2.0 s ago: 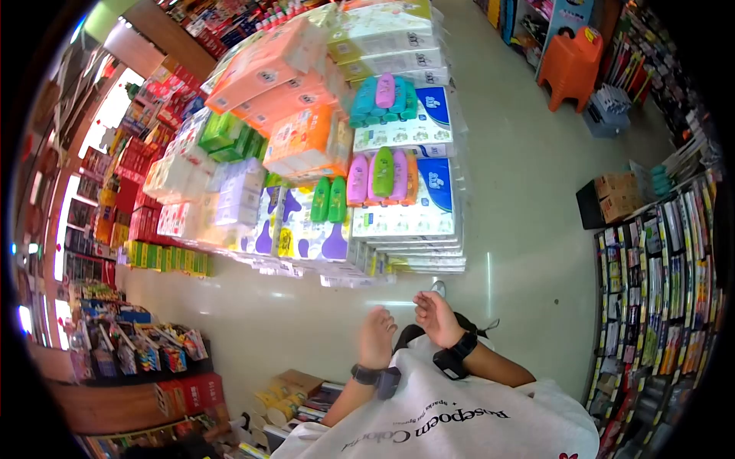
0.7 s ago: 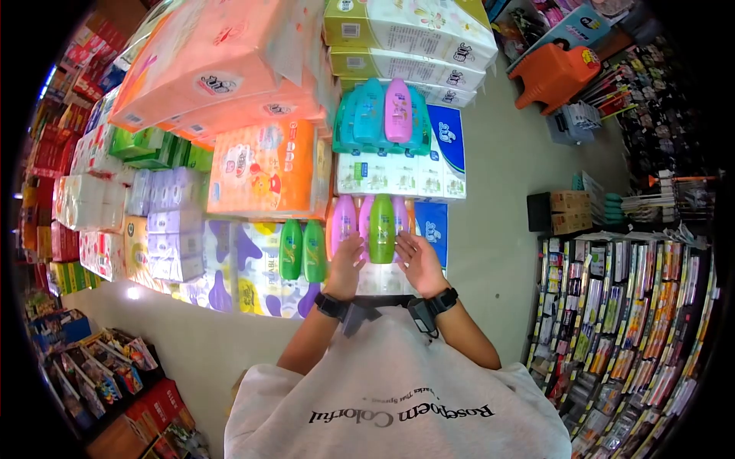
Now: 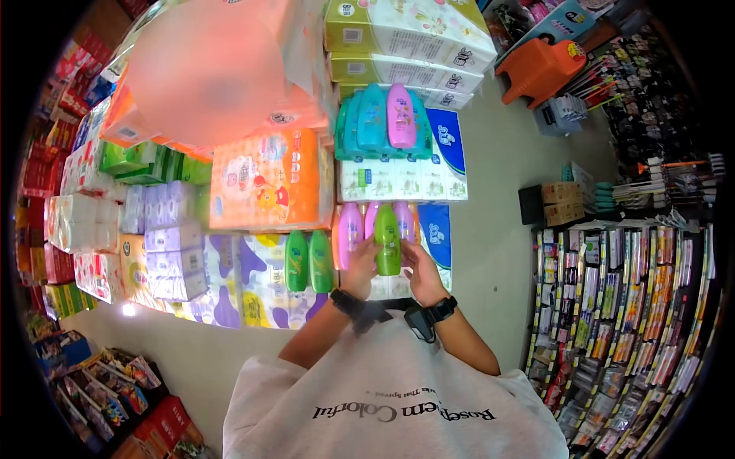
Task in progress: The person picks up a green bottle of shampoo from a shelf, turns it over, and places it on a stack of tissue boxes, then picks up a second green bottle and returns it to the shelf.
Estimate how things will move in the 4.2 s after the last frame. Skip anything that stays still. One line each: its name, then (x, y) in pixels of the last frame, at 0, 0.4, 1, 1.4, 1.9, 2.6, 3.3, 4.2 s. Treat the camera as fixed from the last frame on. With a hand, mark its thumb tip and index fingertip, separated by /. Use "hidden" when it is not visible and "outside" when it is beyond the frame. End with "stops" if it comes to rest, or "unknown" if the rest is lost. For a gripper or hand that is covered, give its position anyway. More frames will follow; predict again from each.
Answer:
lime green shampoo bottle: (387, 239) (387, 237) (436, 256) (483, 304) (481, 421) outside outside outside
left hand: (379, 246)/(379, 236) (381, 244)/(378, 230) (428, 267)/(432, 249) (474, 314)/(476, 303) (473, 433)/(479, 424) outside outside outside
right hand: (411, 245)/(399, 242) (410, 250)/(399, 244) (444, 277)/(438, 266) (486, 329)/(484, 319) (477, 444)/(481, 433) outside outside outside

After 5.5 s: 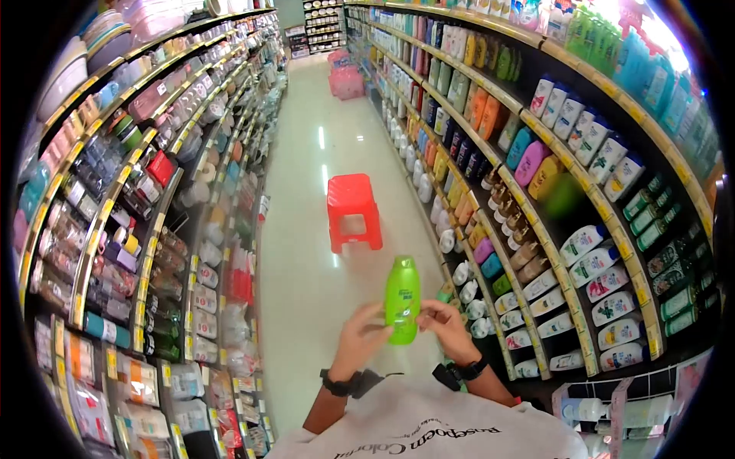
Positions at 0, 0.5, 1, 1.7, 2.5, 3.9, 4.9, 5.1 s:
lime green shampoo bottle: (402, 301) (387, 219) (418, 148) (462, 109) (492, 53) (497, 61) stops
left hand: (390, 330)/(387, 305) (375, 238)/(376, 218) (408, 159)/(410, 148) (452, 115)/(453, 105) (477, 60)/(480, 49) (483, 63)/(487, 53) (484, 121)/(485, 126) (485, 157)/(484, 161)
right hand: (418, 321)/(415, 308) (396, 235)/(396, 225) (424, 158)/(425, 152) (465, 115)/(471, 111) (470, 60)/(492, 55) (480, 62)/(495, 58) (466, 183)/(464, 183) (435, 228)/(431, 221)

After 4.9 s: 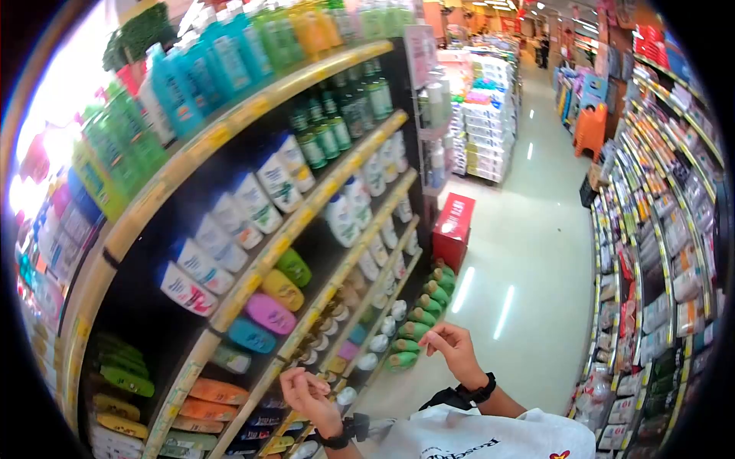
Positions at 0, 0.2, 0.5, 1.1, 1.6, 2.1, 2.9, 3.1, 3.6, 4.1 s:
left hand: (295, 374)/(302, 370) (361, 345)/(368, 344) (434, 306)/(438, 306) (480, 214)/(483, 214) (487, 183)/(490, 184) (507, 135)/(512, 141) (496, 107)/(499, 112) (490, 99)/(494, 101) (485, 106)/(484, 108) (473, 92)/(471, 92)
right hand: (430, 335)/(426, 341) (492, 325)/(486, 336) (543, 315)/(541, 329) (575, 252)/(572, 259) (561, 218)/(558, 221) (569, 164)/(566, 167) (535, 113)/(534, 114) (532, 110)/(532, 112) (507, 107)/(506, 108) (493, 91)/(491, 92)

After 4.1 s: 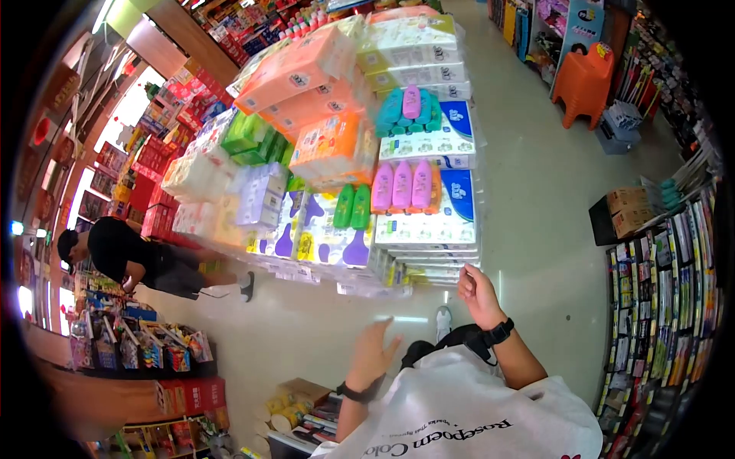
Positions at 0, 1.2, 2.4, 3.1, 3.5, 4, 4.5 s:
emerald green shampoo bottle: (345, 205) (345, 205) (334, 210) (371, 248) (420, 334) (442, 437) outside
left hand: (399, 338)/(390, 320) (293, 198)/(316, 203) (329, 213)/(331, 212) (358, 247)/(368, 237) (397, 331)/(421, 322) (420, 428)/(446, 426) outside
right hand: (469, 266)/(464, 277) (342, 181)/(347, 199) (329, 204)/(336, 200) (370, 253)/(378, 243) (409, 350)/(428, 341) (423, 455)/(447, 448) outside

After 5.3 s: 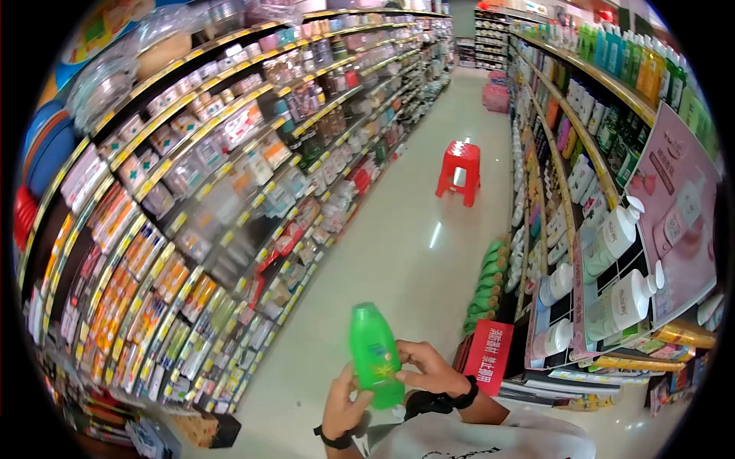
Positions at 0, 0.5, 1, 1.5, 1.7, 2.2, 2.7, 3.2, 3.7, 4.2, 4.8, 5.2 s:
emerald green shampoo bottle: (376, 356) (392, 241) (431, 189) (437, 145) (437, 126) (452, 112) (480, 95) (508, 90) (521, 78) (546, 72) (562, 75) (563, 77)
left hand: (371, 392)/(362, 358) (379, 259)/(383, 243) (415, 194)/(423, 185) (424, 142)/(431, 136) (423, 121)/(430, 117) (441, 112)/(441, 105) (472, 92)/(473, 87) (497, 87)/(500, 80) (511, 78)/(514, 70) (533, 68)/(538, 65) (549, 67)/(556, 72) (550, 69)/(557, 75)
right hand: (393, 377)/(385, 364) (402, 256)/(396, 242) (433, 199)/(431, 189) (436, 151)/(434, 142) (434, 129)/(434, 122) (447, 111)/(450, 107) (477, 95)/(481, 92) (502, 89)/(510, 87) (508, 74)/(519, 72) (533, 68)/(543, 68) (545, 68)/(554, 72) (546, 72)/(555, 76)

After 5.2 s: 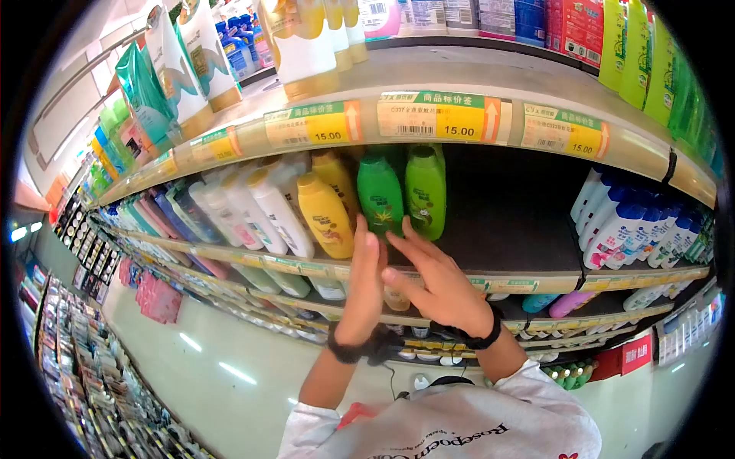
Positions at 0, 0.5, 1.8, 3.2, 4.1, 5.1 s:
left hand: (364, 237)/(366, 214) (368, 231)/(395, 224) (396, 391)/(407, 390) unknown
right hand: (389, 277)/(395, 235) (430, 233)/(434, 226) (493, 413)/(494, 410) unknown

